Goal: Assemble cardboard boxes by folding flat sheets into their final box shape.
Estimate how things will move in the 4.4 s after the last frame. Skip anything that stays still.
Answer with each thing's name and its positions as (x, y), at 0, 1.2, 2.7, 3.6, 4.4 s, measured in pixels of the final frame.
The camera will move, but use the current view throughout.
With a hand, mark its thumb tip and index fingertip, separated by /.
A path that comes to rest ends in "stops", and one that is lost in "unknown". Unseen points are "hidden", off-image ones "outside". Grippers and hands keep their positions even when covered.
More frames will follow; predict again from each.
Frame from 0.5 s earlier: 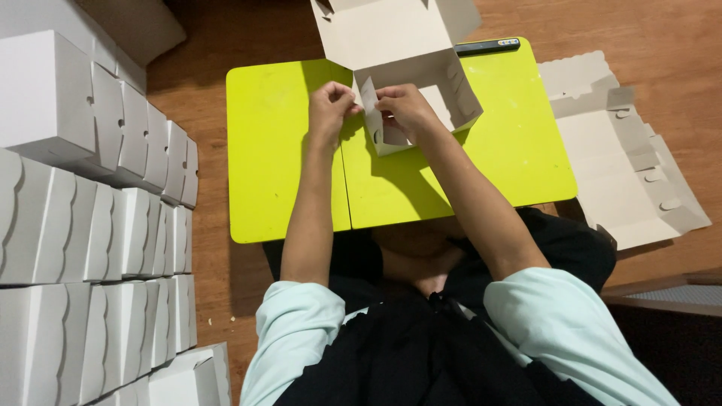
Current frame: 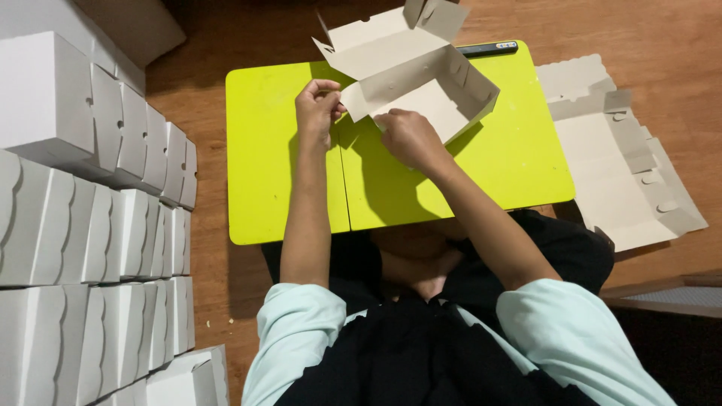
left hand: (339, 97)/(338, 88) (362, 100)/(366, 84) (360, 104)/(363, 102) (361, 94)/(356, 79) (353, 100)/(361, 84)
right hand: (390, 130)/(377, 126) (372, 130)/(363, 129) (359, 73)/(366, 80) (380, 88)/(374, 94) (374, 94)/(372, 94)

